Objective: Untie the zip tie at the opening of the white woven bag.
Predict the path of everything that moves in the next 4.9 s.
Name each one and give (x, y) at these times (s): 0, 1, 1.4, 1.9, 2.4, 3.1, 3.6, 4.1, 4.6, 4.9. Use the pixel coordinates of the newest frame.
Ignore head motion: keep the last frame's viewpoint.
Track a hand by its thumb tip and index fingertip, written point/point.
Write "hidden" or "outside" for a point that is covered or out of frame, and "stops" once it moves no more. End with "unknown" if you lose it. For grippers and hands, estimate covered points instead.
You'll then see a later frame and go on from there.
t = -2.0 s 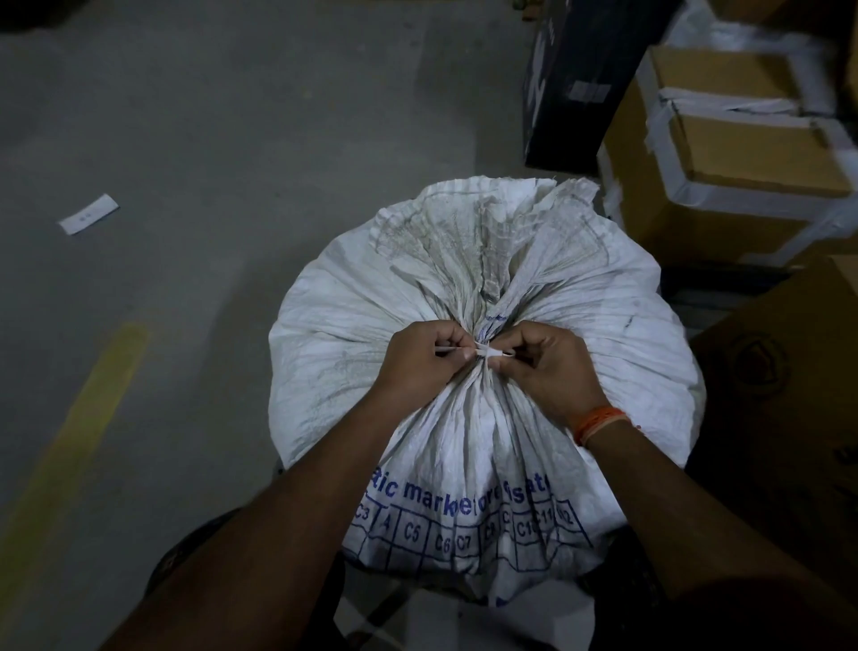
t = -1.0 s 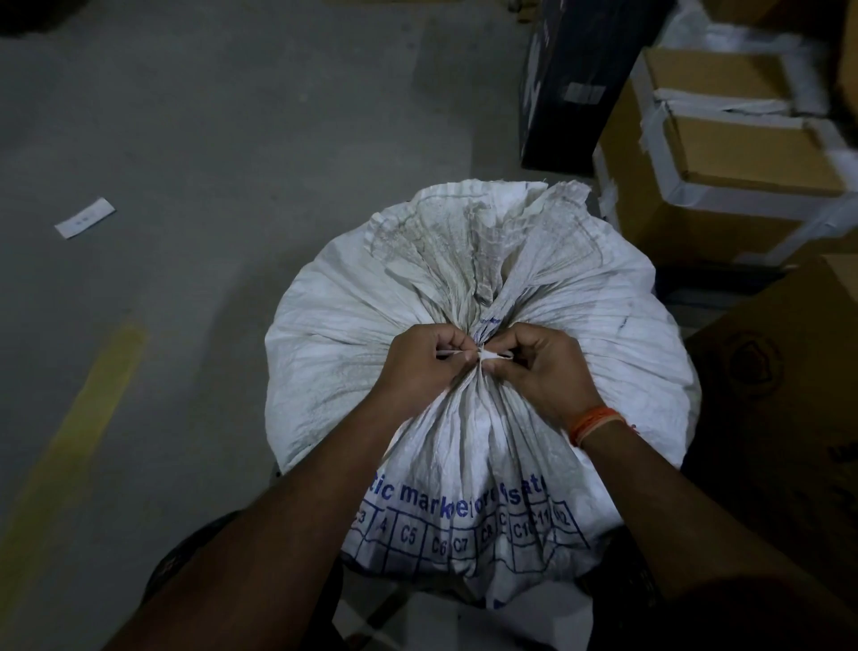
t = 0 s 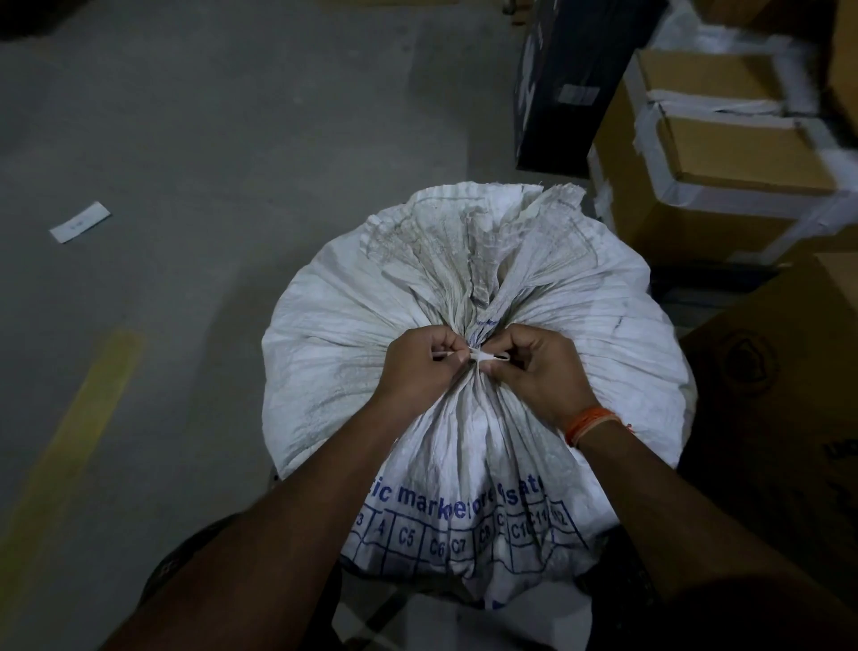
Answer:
left hand: (463, 356)/(467, 358) (465, 361)/(469, 361) (463, 359)/(467, 355) (468, 359)/(474, 356) (458, 358)/(462, 356) (461, 357)/(461, 355) (457, 358)/(460, 352) (479, 362)/(473, 349) (464, 361)/(468, 346) (463, 351)/(475, 341)
right hand: (482, 366)/(488, 355) (481, 366)/(485, 356) (480, 366)/(484, 356) (479, 365)/(484, 356) (479, 365)/(484, 356) (479, 365)/(486, 356) (479, 364)/(485, 354) (480, 368)/(495, 357) (514, 382)/(532, 383) (507, 398)/(498, 390)

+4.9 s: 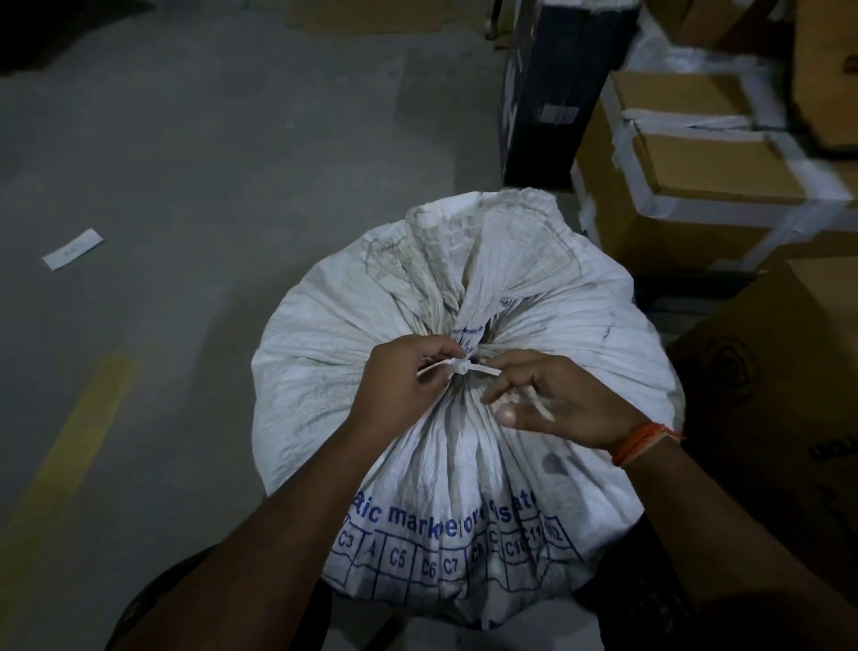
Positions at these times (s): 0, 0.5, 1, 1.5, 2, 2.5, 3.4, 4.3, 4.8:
left hand: (450, 366)/(461, 355) (448, 369)/(459, 359) (448, 369)/(456, 361) (451, 375)/(456, 365) (449, 377)/(453, 372) stops
right hand: (492, 411)/(484, 403) (525, 433)/(477, 384) (486, 374)/(488, 358) (477, 373)/(480, 372) (470, 373)/(472, 373) (466, 379)/(468, 375) (467, 382)/(471, 379) (475, 379)/(475, 371) (466, 381)/(467, 377)

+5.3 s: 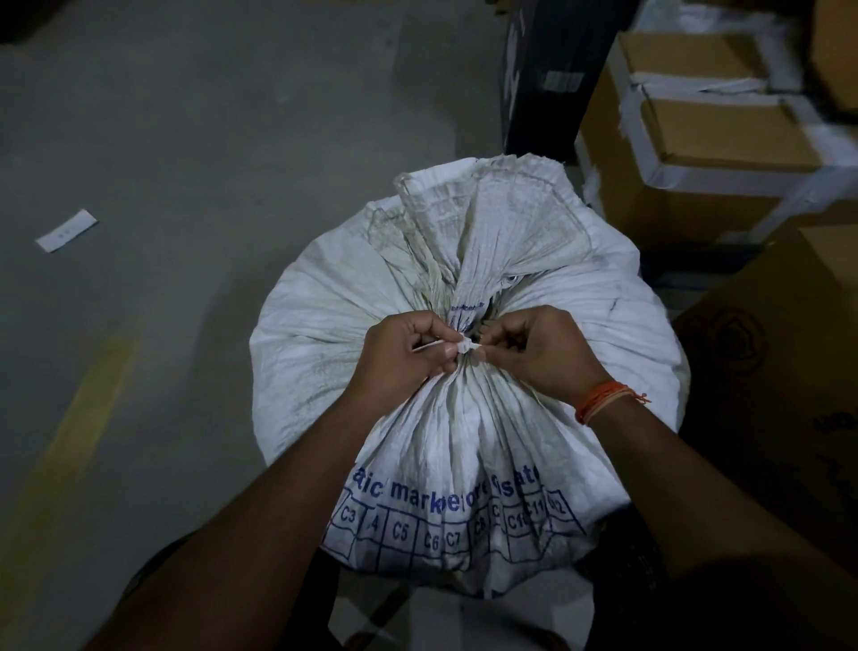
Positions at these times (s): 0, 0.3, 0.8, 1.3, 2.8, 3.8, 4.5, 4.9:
right hand: (478, 353)/(484, 349) (475, 355)/(481, 354) (469, 354)/(476, 352) (482, 351)/(485, 350) (473, 362)/(481, 355) (487, 356)/(495, 353) (491, 355)/(497, 355) (461, 364)/(463, 334)

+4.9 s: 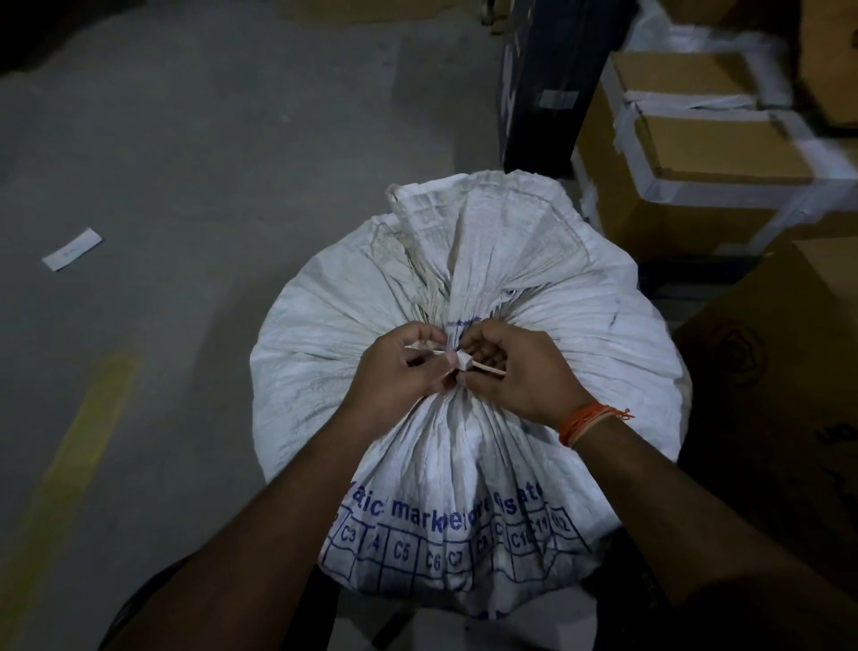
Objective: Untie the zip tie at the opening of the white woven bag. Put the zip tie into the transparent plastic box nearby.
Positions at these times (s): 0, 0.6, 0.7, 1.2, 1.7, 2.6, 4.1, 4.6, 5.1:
white plastic zip tie: (465, 360) (501, 341) (519, 351) (685, 377) (789, 369) (836, 372) outside outside outside
left hand: (454, 353)/(448, 346) (411, 381)/(419, 364) (427, 374)/(436, 357) (567, 360)/(594, 358) (631, 365)/(655, 363) (657, 348)/(651, 340) outside outside outside
right hand: (462, 379)/(463, 349) (523, 372)/(530, 368) (559, 383)/(565, 391) (757, 452)/(758, 458) (811, 453)/(807, 449) outside/(856, 471) outside outside outside

